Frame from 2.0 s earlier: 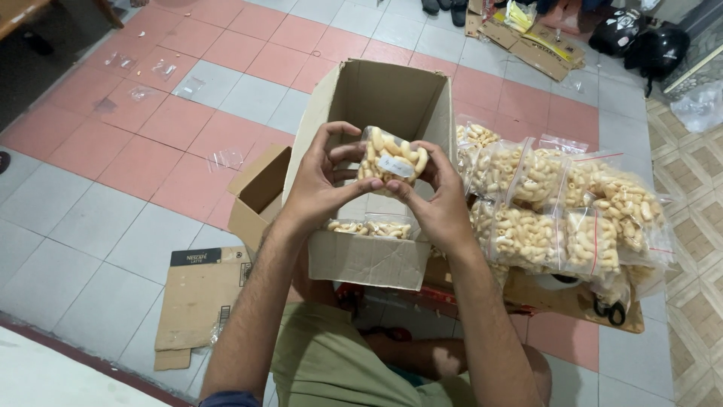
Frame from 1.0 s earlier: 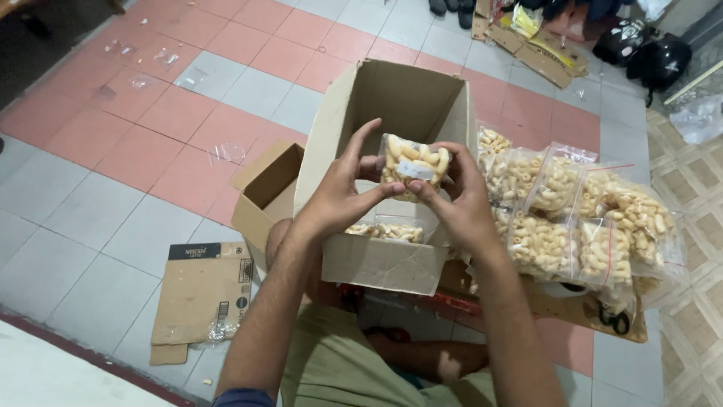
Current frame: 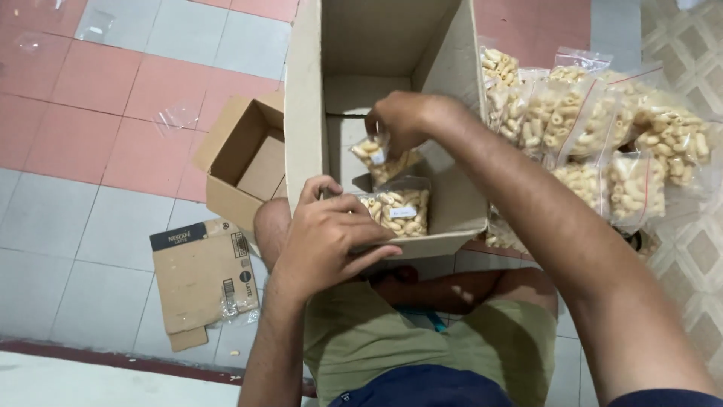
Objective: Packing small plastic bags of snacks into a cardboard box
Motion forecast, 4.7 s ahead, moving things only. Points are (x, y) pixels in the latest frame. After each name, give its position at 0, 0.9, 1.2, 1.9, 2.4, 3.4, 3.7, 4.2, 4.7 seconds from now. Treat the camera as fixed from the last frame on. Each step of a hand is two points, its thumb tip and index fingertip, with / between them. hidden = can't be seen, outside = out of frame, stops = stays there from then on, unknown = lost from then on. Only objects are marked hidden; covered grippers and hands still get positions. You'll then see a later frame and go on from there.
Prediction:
small labelled zip bag of snacks: (384, 157) (397, 157) (398, 159) (392, 155) (388, 151) (403, 173) (415, 176) stops
small labelled zip bag of snacks: (568, 115) (568, 115) (568, 115) (568, 115) (568, 115) (568, 115) (568, 115) (582, 113) (662, 94)
large open cardboard box: (386, 122) (389, 129) (389, 129) (393, 129) (395, 126) (400, 136) (409, 134) (420, 142) (418, 159)
left hand: (402, 248)/(395, 241) (409, 235)/(398, 230) (410, 234)/(399, 229) (414, 239)/(406, 230) (418, 243)/(412, 236) (405, 252)/(404, 245) (402, 255)/(401, 246) (405, 258)/(405, 249) (441, 241)/(425, 215)
right hand: (395, 163)/(380, 139) (404, 152)/(389, 145) (401, 151)/(386, 138) (395, 181)/(375, 185) (391, 194)/(378, 204) (417, 184)/(400, 180) (487, 232)/(448, 208) (569, 188)/(579, 153) outside

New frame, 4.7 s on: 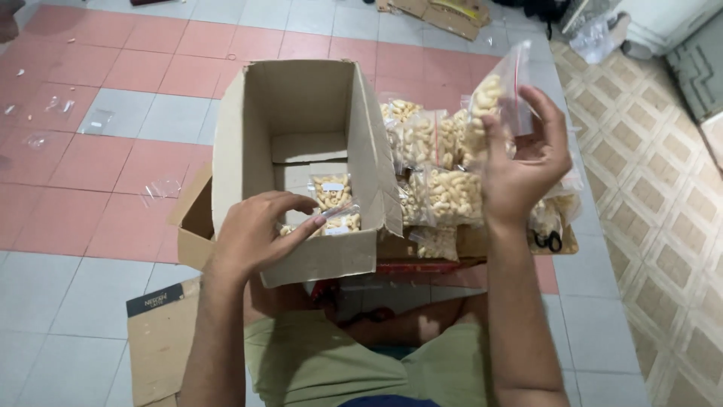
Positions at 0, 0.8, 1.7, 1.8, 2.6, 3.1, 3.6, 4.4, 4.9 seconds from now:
small labelled zip bag of snacks: (495, 111) (307, 166) (312, 166) (314, 173) (320, 183) (322, 186) (320, 185) (323, 184) (314, 183)
left hand: (319, 223)/(315, 209) (293, 176)/(281, 160) (292, 167)/(296, 159) (289, 173)/(290, 165) (301, 186)/(295, 179) (304, 188)/(298, 179) (302, 189)/(297, 181) (305, 189)/(293, 172) (287, 172)/(291, 184)
right hand: (479, 114)/(525, 87) (298, 158)/(291, 162) (308, 159)/(298, 150) (309, 158)/(300, 156) (312, 181)/(306, 162) (311, 180)/(307, 164) (316, 168)/(305, 167) (322, 172)/(319, 165) (318, 188)/(308, 145)

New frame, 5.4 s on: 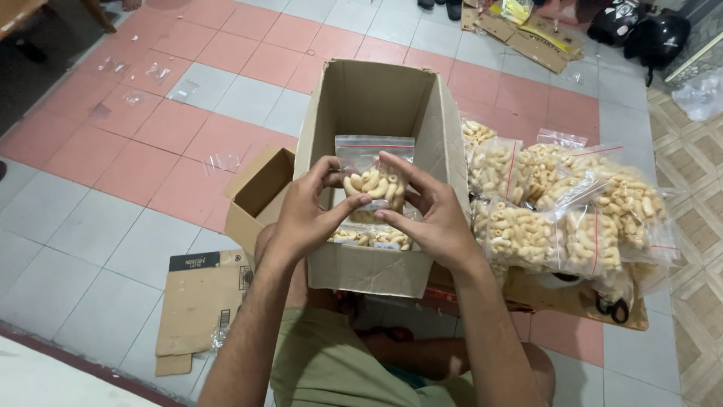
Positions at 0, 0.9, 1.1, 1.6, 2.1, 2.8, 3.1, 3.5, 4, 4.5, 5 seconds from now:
left hand: (371, 200)/(355, 171) (370, 205)/(356, 161) (366, 204)/(356, 157) (368, 199)/(368, 161) (359, 200)/(358, 169) (365, 191)/(338, 160) (371, 206)/(357, 148) (372, 214)/(359, 162) (369, 208)/(360, 157) (366, 205)/(357, 162) (368, 206)/(354, 151)
right hand: (371, 220)/(380, 153) (370, 221)/(384, 152) (372, 218)/(386, 153) (371, 220)/(384, 155) (364, 221)/(370, 164) (374, 212)/(377, 172) (374, 209)/(379, 169) (374, 206)/(383, 171) (375, 206)/(383, 160) stops

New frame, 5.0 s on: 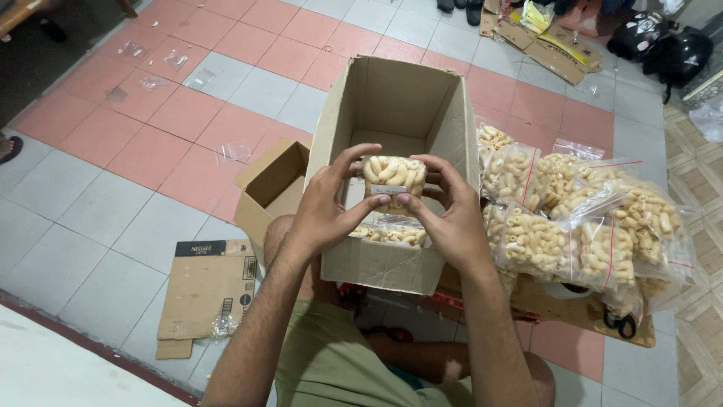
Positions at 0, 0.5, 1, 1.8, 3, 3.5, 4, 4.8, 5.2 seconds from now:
small labelled zip bag of snacks: (394, 181) (395, 182) (398, 186) (364, 199) (372, 210) stops
left hand: (389, 202)/(380, 147) (389, 203)/(384, 154) (384, 197)/(393, 155) (361, 188)/(364, 178) (384, 209)/(380, 196) (386, 221)/(382, 200) (389, 219)/(385, 197) (389, 218)/(390, 196) (395, 219)/(395, 196)
right hand: (395, 197)/(411, 157) (398, 199)/(412, 158) (447, 165)/(435, 146) (444, 172)/(430, 159) (464, 170)/(445, 160) (443, 175)/(429, 164) (442, 175)/(428, 165) (449, 178)/(439, 170) (515, 191)/(506, 174)

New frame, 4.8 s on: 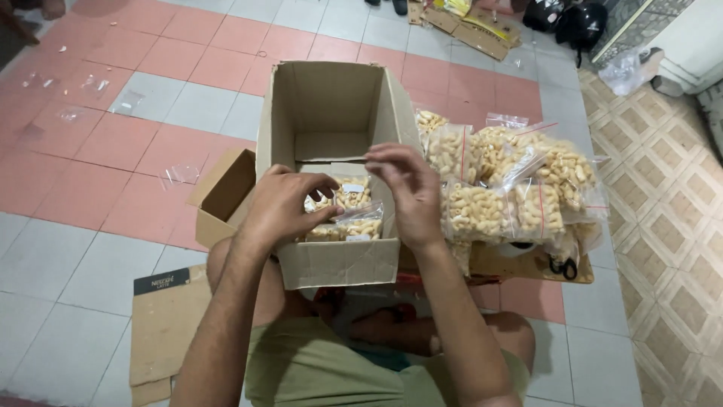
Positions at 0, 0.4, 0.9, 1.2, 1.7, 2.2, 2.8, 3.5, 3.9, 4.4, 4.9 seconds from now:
small labelled zip bag of snacks: (450, 151) (449, 149) (455, 146) (383, 128) (338, 164) stops
left hand: (338, 211)/(337, 190) (343, 211)/(340, 189) (343, 212)/(339, 190) (343, 205)/(338, 149) (329, 173)/(330, 153) (330, 166)/(328, 154) (330, 166)/(322, 143) (335, 168)/(332, 151) (334, 168)/(336, 154) (330, 169)/(312, 140) (331, 167)/(313, 138)
right hand: (383, 163)/(372, 157) (448, 165)/(438, 151) (472, 150)/(475, 134) (411, 142)/(406, 131) (342, 177)/(360, 133) (361, 164)/(374, 113) (358, 174)/(354, 140) (361, 170)/(370, 119) (358, 174)/(371, 121) (341, 196)/(358, 133) (346, 189)/(357, 157)

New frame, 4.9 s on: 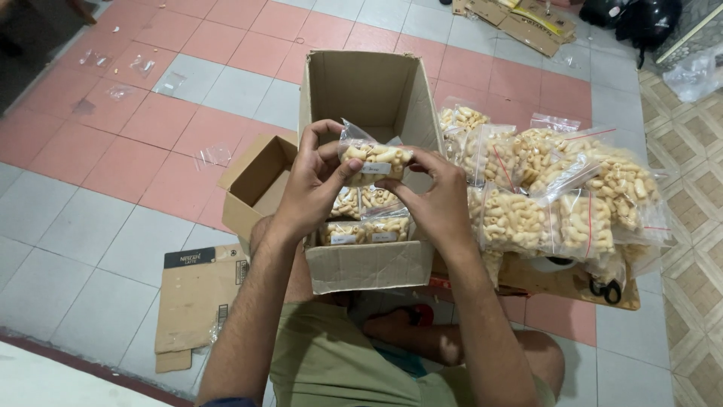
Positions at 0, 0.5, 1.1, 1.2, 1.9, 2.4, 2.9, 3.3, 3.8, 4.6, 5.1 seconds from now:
small labelled zip bag of snacks: (374, 161) (381, 155) (378, 156) (379, 157) (372, 154) (326, 157) (286, 147) (322, 102) (346, 132) (365, 149) (361, 147)
left hand: (363, 162)/(347, 129) (372, 182)/(335, 102) (371, 182)/(361, 136) (373, 183)/(364, 135) (372, 181)/(362, 131) (366, 184)/(352, 136) (358, 186)/(355, 132) (338, 160)/(333, 109) (327, 161)/(321, 118) (336, 158)/(329, 115) (335, 160)/(331, 121)
right hand: (376, 186)/(392, 153) (381, 177)/(397, 160) (379, 179)/(398, 153) (380, 178)/(400, 151) (381, 176)/(403, 150) (377, 177)/(401, 154) (378, 191)/(367, 134) (388, 156)/(382, 115) (381, 150)/(361, 123) (383, 163)/(375, 151) (372, 152)/(360, 140)

